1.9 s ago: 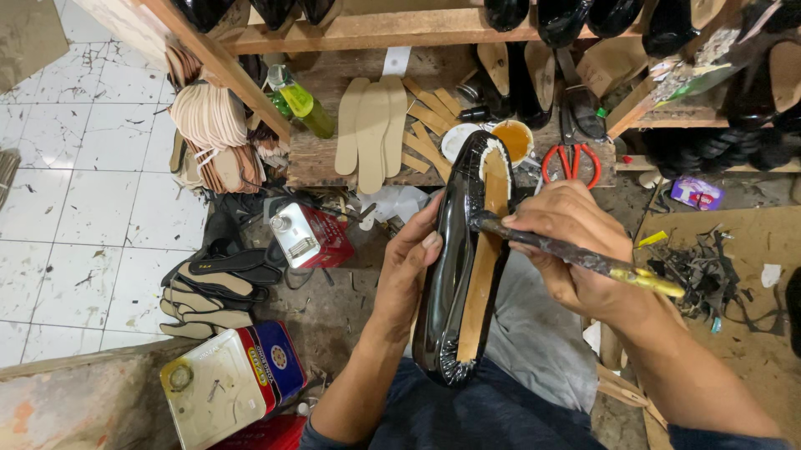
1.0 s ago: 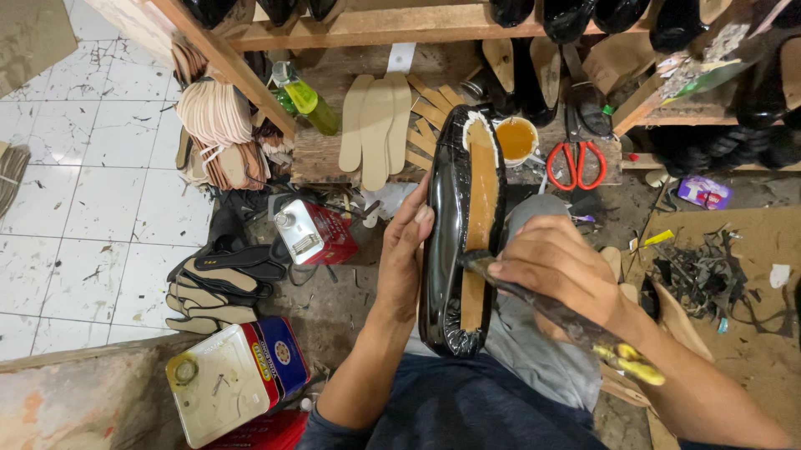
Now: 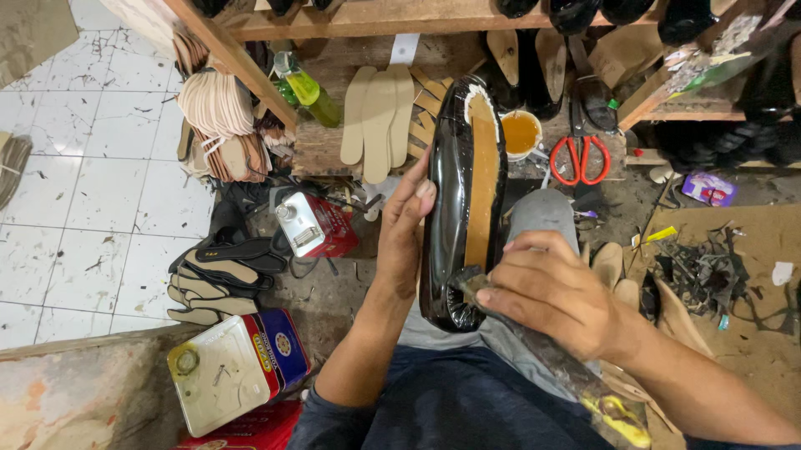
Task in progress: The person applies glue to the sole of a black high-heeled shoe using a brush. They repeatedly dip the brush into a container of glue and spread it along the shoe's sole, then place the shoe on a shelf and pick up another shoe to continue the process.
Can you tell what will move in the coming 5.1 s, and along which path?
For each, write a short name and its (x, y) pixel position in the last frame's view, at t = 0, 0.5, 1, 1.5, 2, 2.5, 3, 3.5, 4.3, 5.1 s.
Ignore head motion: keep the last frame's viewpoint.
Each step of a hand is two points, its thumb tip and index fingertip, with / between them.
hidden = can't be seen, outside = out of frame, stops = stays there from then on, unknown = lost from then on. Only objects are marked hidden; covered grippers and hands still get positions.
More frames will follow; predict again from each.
glossy black shoe with tan sole: (466, 204) (470, 212) (468, 247) (429, 249) (418, 227) (450, 223) (494, 186) (493, 187) (491, 191) (497, 201)
glue brush with yellow-tipped handle: (551, 355) (584, 217) (614, 144) (549, 120) (544, 118) (589, 105) (613, 275) (643, 228) (651, 252) (647, 286)
left hand: (430, 191)/(436, 150) (438, 200)/(444, 154) (438, 228)/(461, 192) (383, 240)/(414, 226) (363, 269)/(391, 218) (443, 258)/(418, 214) (481, 244)/(463, 219) (476, 244)/(462, 220) (479, 240)/(467, 214) (480, 242)/(469, 204)
right hand: (506, 310)/(487, 281) (511, 247)/(507, 229) (538, 169)/(540, 152) (532, 139)/(541, 132) (530, 137)/(546, 133) (551, 125)/(553, 128) (543, 240)/(553, 219) (556, 232)/(563, 210) (549, 249)/(555, 226) (545, 264)/(546, 243)

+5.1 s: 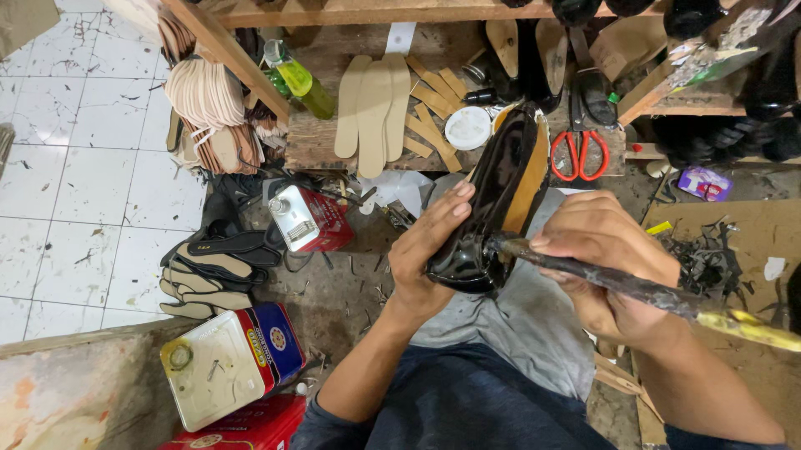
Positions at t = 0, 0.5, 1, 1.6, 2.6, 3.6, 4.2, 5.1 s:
glossy black shoe with tan sole: (496, 200) (502, 214) (494, 235) (480, 252) (487, 277) (480, 281) (478, 283) (474, 284)
glue brush with yellow-tipped handle: (648, 291) (643, 312) (645, 293) (642, 310) (586, 295) (583, 274) (608, 166) (628, 217)
left hand: (478, 241)/(467, 203) (478, 250)/(474, 206) (491, 278)/(475, 206) (490, 292)/(482, 217) (445, 242)/(454, 227) (437, 235)/(437, 241) (446, 245)/(454, 239) (431, 240)/(457, 224)
right hand: (544, 266)/(546, 246) (539, 267)/(541, 248) (546, 266)/(544, 247) (538, 268)/(537, 252) (514, 253)/(519, 225) (511, 271)/(508, 237) (533, 212)/(536, 196) (522, 215)/(528, 196)

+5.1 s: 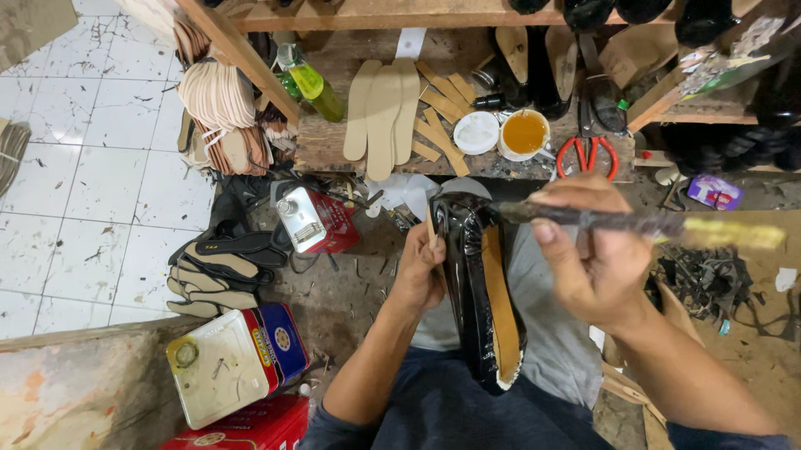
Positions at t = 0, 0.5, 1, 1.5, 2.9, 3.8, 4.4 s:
glossy black shoe with tan sole: (481, 288) (459, 274) (420, 273) (447, 257) (468, 262) (464, 256) (461, 246)
glue brush with yellow-tipped handle: (638, 222) (590, 89) (551, 109) (622, 112) (574, 264) (535, 322) (545, 219)
left hand: (438, 243)/(465, 228) (400, 237)/(434, 227) (386, 247)/(434, 238) (410, 240)/(434, 201) (435, 254)/(440, 195) (427, 233)/(440, 187) (421, 215)/(451, 189)
right hand: (531, 219)/(537, 200) (548, 111)/(551, 109) (531, 128)/(548, 129) (568, 136)/(569, 129) (510, 216)/(520, 204) (510, 277)/(496, 252) (499, 218)/(491, 197)

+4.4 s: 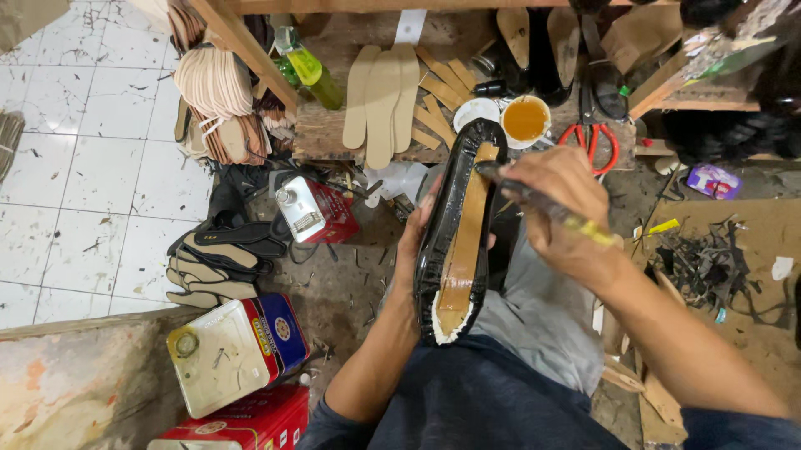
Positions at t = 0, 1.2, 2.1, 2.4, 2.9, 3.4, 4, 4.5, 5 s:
glossy black shoe with tan sole: (461, 233) (461, 234) (481, 206) (570, 218) (466, 58) outside outside stops
glue brush with yellow-tipped handle: (546, 204) (573, 278) (634, 169) (610, 140) (641, 215) (614, 227) (605, 224) (631, 207) (622, 200)
left hand: (421, 202)/(451, 176) (420, 231)/(457, 174) (432, 190)/(462, 169) (512, 252)/(498, 189) (437, 138)/(416, 107) outside outside (458, 255)/(449, 217) (418, 242)/(402, 211)
right hand: (499, 203)/(492, 182) (534, 226)/(545, 207) (587, 163)/(588, 151) (597, 164)/(591, 126) (588, 207)/(641, 182) (581, 221)/(642, 193) (574, 220)/(626, 193) (597, 216)/(653, 185) (610, 182)/(632, 165)

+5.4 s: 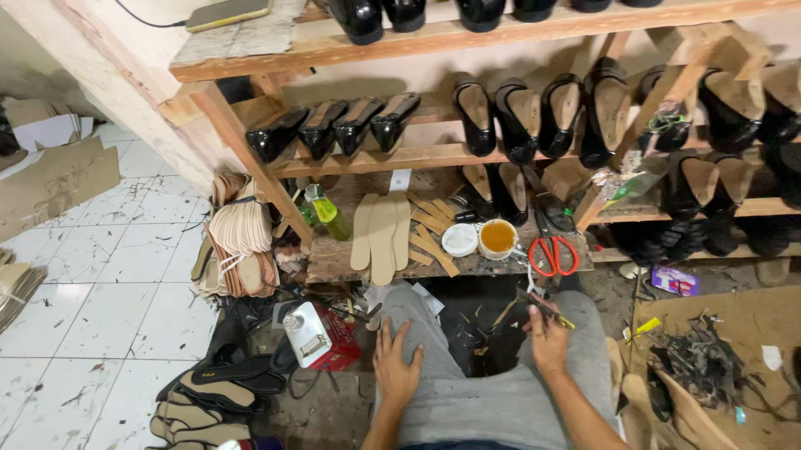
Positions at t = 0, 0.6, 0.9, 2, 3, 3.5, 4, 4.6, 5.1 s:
glossy black shoe with tan sole: (474, 116) (474, 116) (474, 116) (440, 243) (480, 372) (449, 337) (426, 360) (431, 352) (462, 289)
glue brush with yellow-tipped handle: (548, 309) (558, 324) (570, 328) (602, 324) (580, 334) (602, 269) (504, 229) (513, 230) (610, 240)
left hand: (423, 344)/(407, 315) (438, 298)/(426, 279) (460, 171)/(438, 148) (392, 254)/(408, 251) (462, 351)/(494, 347) (414, 325)/(449, 317) (395, 355)/(428, 344) (400, 349)/(431, 337) (423, 284)/(469, 282)
right hand: (530, 301)/(530, 287) (540, 316)/(532, 306) (551, 317)/(541, 308) (573, 315)/(596, 290) (506, 347)/(607, 307) (576, 266)/(573, 268) (501, 244)/(509, 234) (512, 246)/(522, 239) (556, 256)/(560, 241)

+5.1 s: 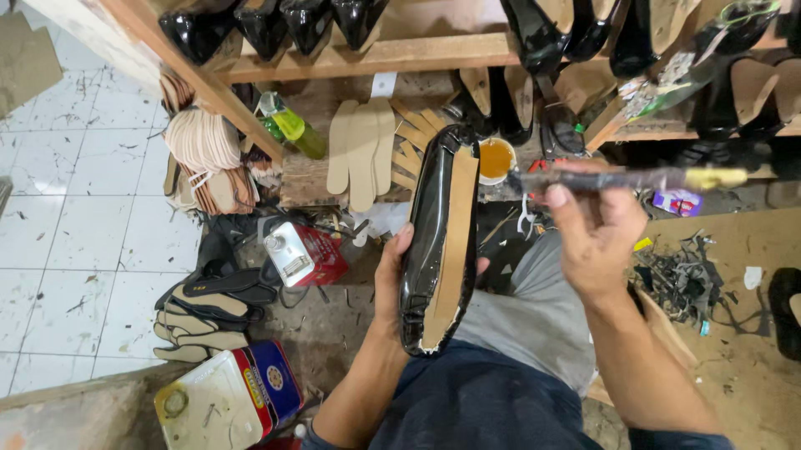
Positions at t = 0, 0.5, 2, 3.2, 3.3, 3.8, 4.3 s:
glossy black shoe with tan sole: (442, 240) (468, 235) (462, 225) (464, 230) (466, 231) (472, 237) (469, 247)
glue brush with yellow-tipped handle: (626, 180) (598, 239) (549, 323) (584, 200) (583, 203) (597, 170) (616, 106)
left hand: (401, 225)/(454, 221) (434, 225)/(487, 221) (424, 225)/(456, 219) (427, 232)/(459, 222) (429, 233)/(459, 222) (436, 230)/(488, 223) (429, 236)/(484, 231)
right hand: (557, 196)/(565, 178) (528, 217)/(540, 194) (500, 294)/(503, 250) (521, 240)/(517, 221) (520, 242)/(517, 224) (530, 216)/(529, 200) (542, 143)/(545, 142)

